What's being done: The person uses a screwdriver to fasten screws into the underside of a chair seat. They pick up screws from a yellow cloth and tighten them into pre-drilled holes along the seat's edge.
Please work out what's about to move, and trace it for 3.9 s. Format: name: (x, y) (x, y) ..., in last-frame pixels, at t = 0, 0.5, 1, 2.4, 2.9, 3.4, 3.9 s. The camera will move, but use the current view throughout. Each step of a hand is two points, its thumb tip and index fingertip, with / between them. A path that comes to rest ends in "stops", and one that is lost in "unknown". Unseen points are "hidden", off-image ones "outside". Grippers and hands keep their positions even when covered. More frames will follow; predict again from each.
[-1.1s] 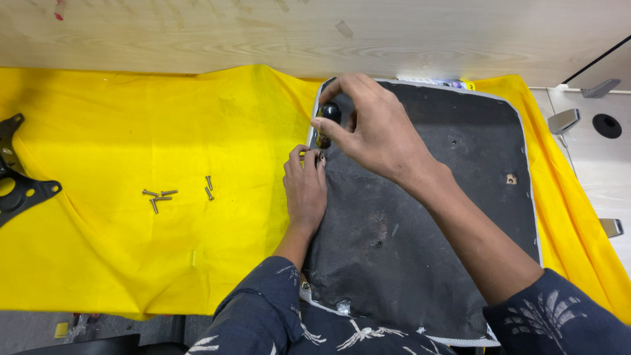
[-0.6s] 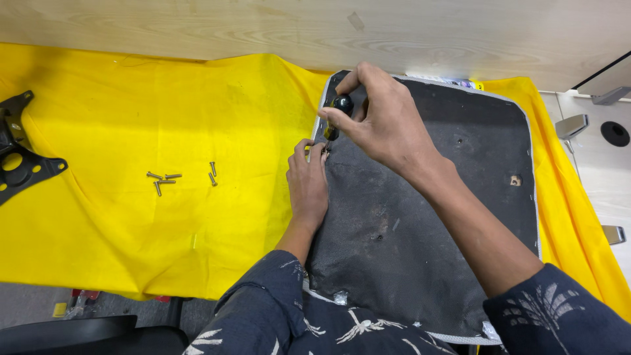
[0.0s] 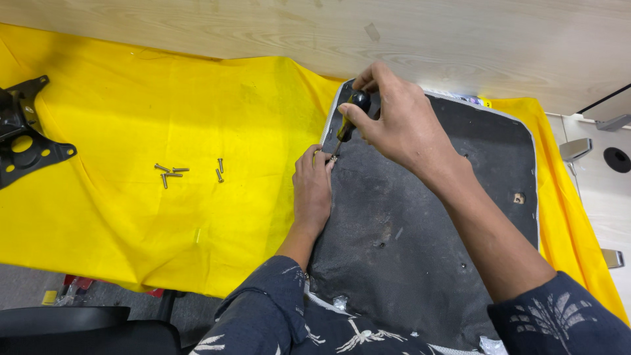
right hand: (349, 110)/(361, 93) (351, 114)/(367, 97) (353, 112)/(358, 96) (358, 118)/(361, 102) (356, 120)/(370, 97) (361, 126)/(351, 104) (360, 121)/(357, 96)

